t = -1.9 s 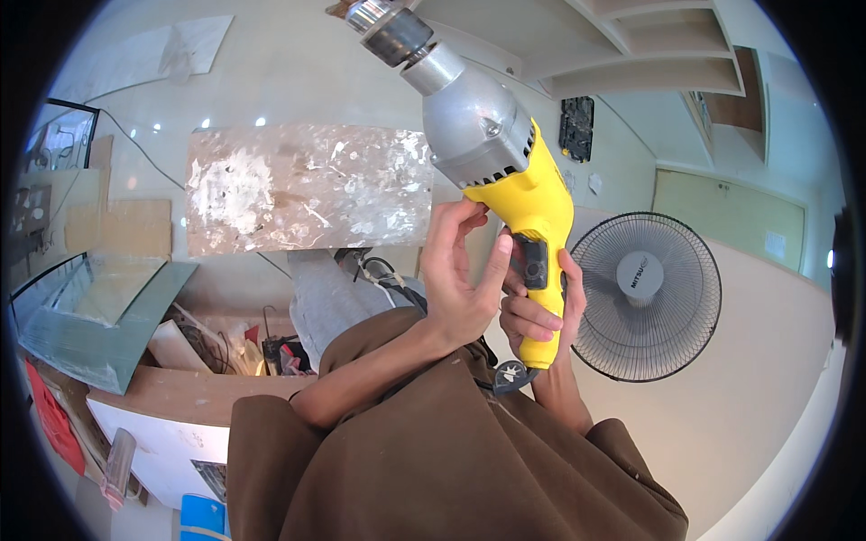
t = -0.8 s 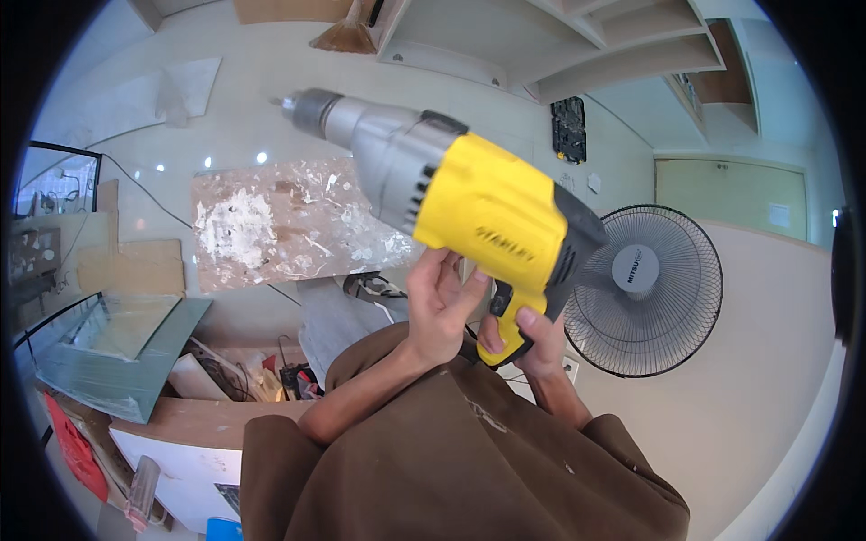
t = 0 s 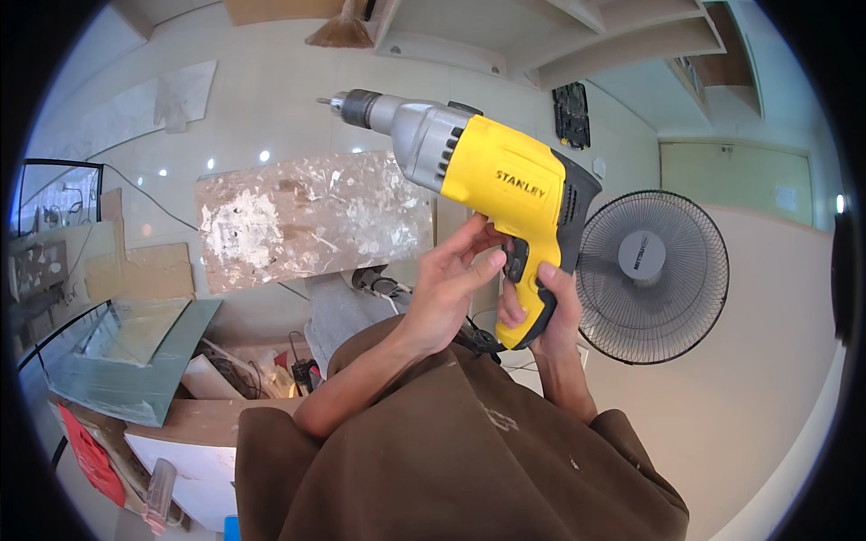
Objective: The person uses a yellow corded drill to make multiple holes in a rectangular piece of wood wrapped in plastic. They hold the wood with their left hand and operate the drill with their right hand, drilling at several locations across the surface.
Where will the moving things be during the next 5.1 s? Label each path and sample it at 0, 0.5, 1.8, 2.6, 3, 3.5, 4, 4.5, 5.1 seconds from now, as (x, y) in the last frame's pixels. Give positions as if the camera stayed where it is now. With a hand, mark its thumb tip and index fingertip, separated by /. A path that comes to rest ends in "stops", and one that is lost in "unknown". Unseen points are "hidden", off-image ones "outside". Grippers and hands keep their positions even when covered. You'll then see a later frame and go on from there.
yellow corded drill: (490, 173) (464, 196) (478, 258) (475, 255) (477, 231) (476, 226) (483, 223) stops
left hand: (497, 262)/(499, 213) (461, 243)/(475, 230) (459, 237)/(483, 253) (452, 235)/(482, 254) (451, 215)/(482, 225) (451, 208)/(479, 218) (454, 208)/(485, 217) stops
right hand: (544, 266)/(514, 251) (480, 275)/(483, 259) (483, 316)/(477, 309) (479, 302)/(476, 301) (485, 270)/(483, 270) (477, 266)/(480, 265) (488, 262)/(496, 259) stops

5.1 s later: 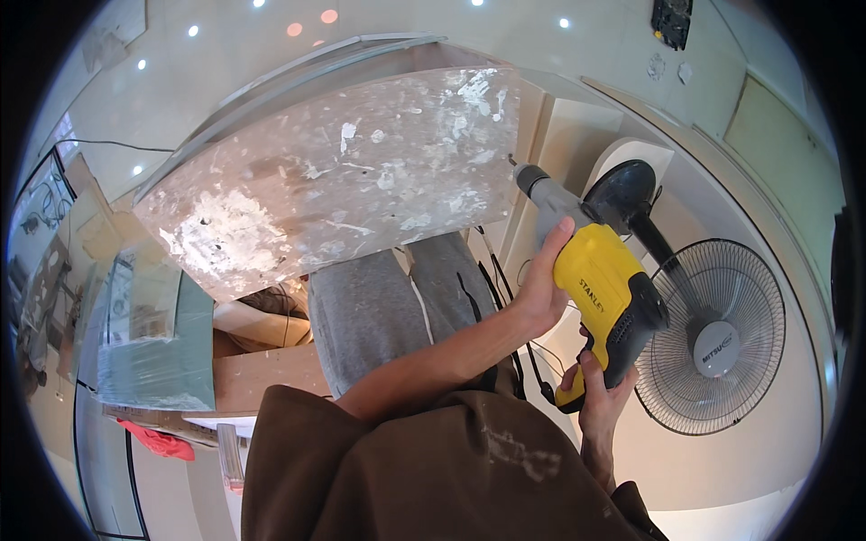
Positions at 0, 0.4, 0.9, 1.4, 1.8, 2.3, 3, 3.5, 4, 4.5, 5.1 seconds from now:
yellow corded drill: (593, 265) (592, 263) (589, 264) (590, 263) (592, 262) (589, 263) (590, 260) (586, 267) (559, 283) (594, 365) (518, 372)
left hand: (557, 221)/(595, 234) (559, 220)/(597, 233) (554, 218)/(594, 231) (552, 218)/(591, 231) (557, 217)/(594, 228) (553, 217)/(587, 231) (557, 213)/(586, 225) (563, 223)/(591, 240) (533, 248)/(546, 239) (512, 424)/(543, 311) (525, 386)/(549, 368)
right hand: (586, 355)/(585, 341) (586, 352)/(585, 337) (580, 350)/(584, 336) (580, 351)/(582, 334) (585, 351)/(583, 334) (575, 351)/(581, 329) (576, 349)/(578, 332) (573, 352)/(576, 328) (564, 354)/(563, 323) (577, 407)/(587, 369) (534, 428)/(548, 401)

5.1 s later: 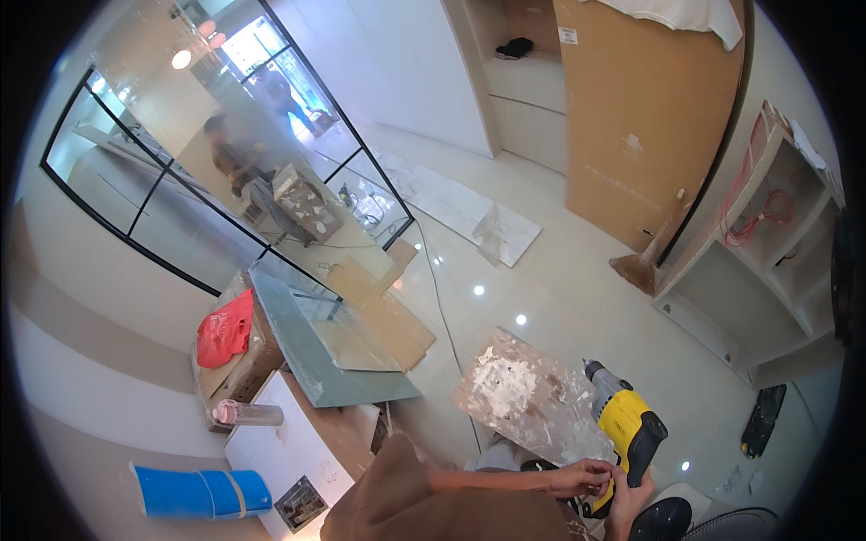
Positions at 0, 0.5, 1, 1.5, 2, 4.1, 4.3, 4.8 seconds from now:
yellow corded drill: (625, 419) (641, 414) (637, 425) (654, 424) (675, 431) (662, 429) (673, 433) (678, 445)
left hand: (606, 475)/(617, 478) (608, 467)/(626, 452) (623, 459)/(635, 457) (638, 457)/(651, 457) (654, 466)/(668, 455) (691, 431)/(674, 389) (689, 436)/(681, 401) (688, 453)/(684, 417)
right hand: (615, 467)/(625, 453) (632, 470)/(629, 466) (627, 477)/(626, 475) (641, 479)/(640, 469) (667, 494)/(657, 472) (654, 465)/(617, 451) (658, 472)/(621, 457) (657, 484)/(623, 470)

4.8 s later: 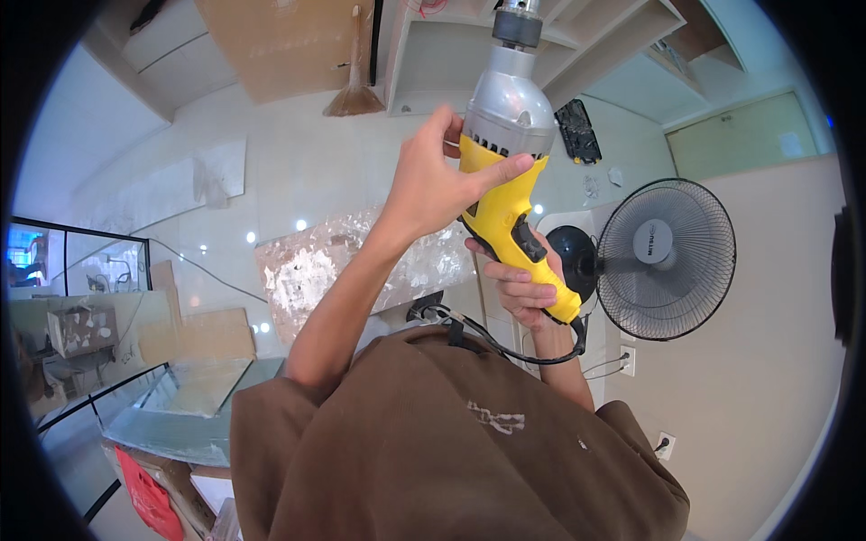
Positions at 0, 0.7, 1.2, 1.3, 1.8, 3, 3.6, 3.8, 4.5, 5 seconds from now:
yellow corded drill: (503, 173) (511, 185) (526, 197) (536, 204) (543, 251) (479, 272) (388, 297) (341, 297) (298, 296) (289, 290)
left hand: (523, 167)/(481, 142) (539, 201)/(520, 168) (547, 212)/(524, 176) (552, 217)/(536, 181) (527, 229)/(548, 234) (454, 262)/(483, 255) (355, 306)/(383, 281) (310, 312)/(335, 284) (278, 309)/(295, 281) (269, 308)/(285, 278)
right hand: (524, 226)/(470, 244) (531, 238)/(506, 242) (539, 253)/(525, 243) (540, 257)/(536, 244) (540, 313)/(533, 299) (515, 322)/(516, 313) (441, 340)/(438, 324) (388, 337)/(385, 323) (330, 331)/(329, 317) (318, 324)/(321, 309)

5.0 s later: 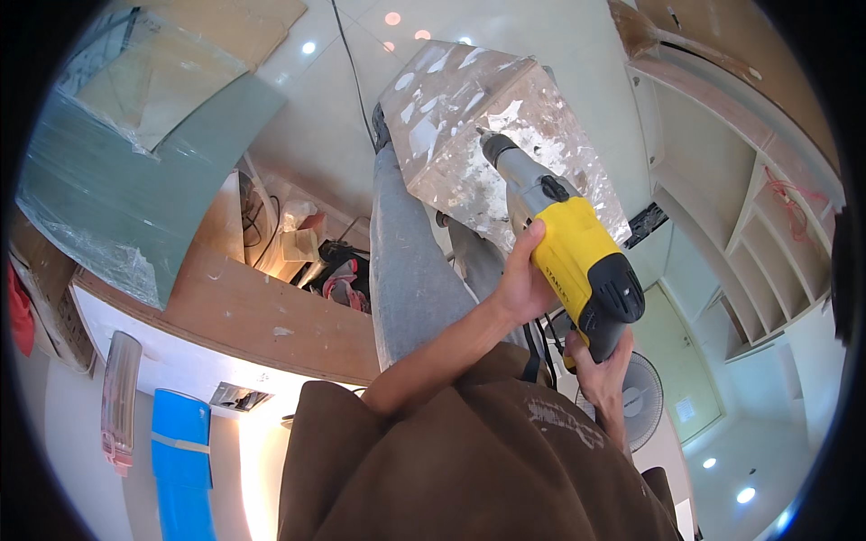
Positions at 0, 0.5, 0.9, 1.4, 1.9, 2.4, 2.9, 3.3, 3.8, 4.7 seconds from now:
yellow corded drill: (571, 239) (578, 237) (585, 224) (592, 226) (578, 219) (592, 219) (623, 264) (619, 243) (615, 230) (626, 218)
left hand: (531, 219)/(578, 214) (539, 213)/(586, 212) (535, 198)/(587, 194) (558, 183)/(584, 195) (531, 185)/(577, 186) (543, 193)/(591, 188) (592, 236)/(622, 244) (590, 210)/(622, 217) (586, 201)/(619, 210) (589, 190)/(624, 190)
right hand: (572, 335)/(584, 320) (577, 340)/(582, 328) (592, 333)/(599, 323) (588, 325)/(592, 305) (572, 327)/(581, 309) (586, 331)/(596, 310) (617, 364)/(617, 336) (619, 339)/(613, 315) (620, 329)/(613, 305) (633, 322)/(628, 296)

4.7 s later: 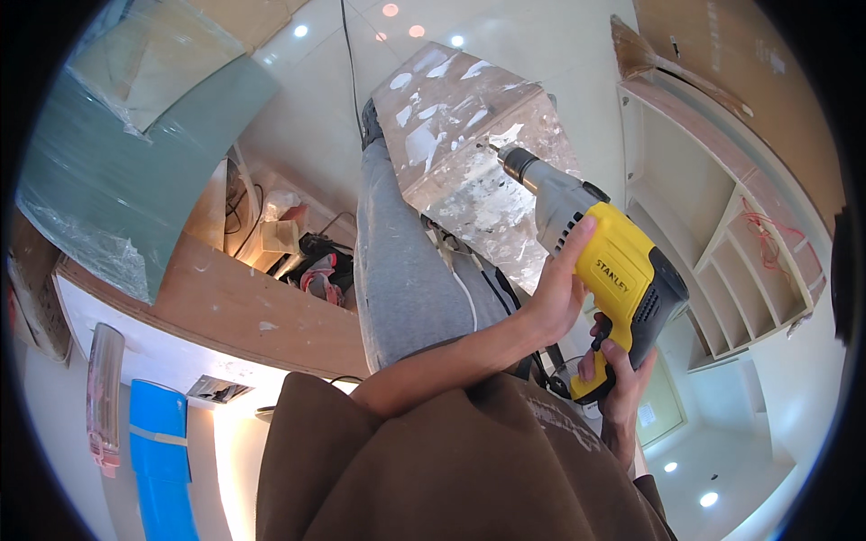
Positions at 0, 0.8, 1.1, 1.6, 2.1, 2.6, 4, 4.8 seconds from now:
yellow corded drill: (609, 252) (604, 244) (610, 235) (622, 253) (620, 302) (580, 342) (569, 338) (569, 336)
left hand: (580, 224)/(610, 225) (576, 216)/(607, 220) (578, 203)/(612, 210) (595, 226)/(619, 232) (460, 169)/(454, 154) (467, 137)/(461, 129) (573, 316)/(561, 322) (572, 316)/(562, 322)
right hand: (607, 344)/(604, 319) (606, 335)/(600, 313) (616, 326)/(611, 305) (620, 347)/(621, 313) (617, 370)/(612, 355) (572, 389)/(565, 380) (557, 372)/(556, 369) (560, 368)/(557, 364)

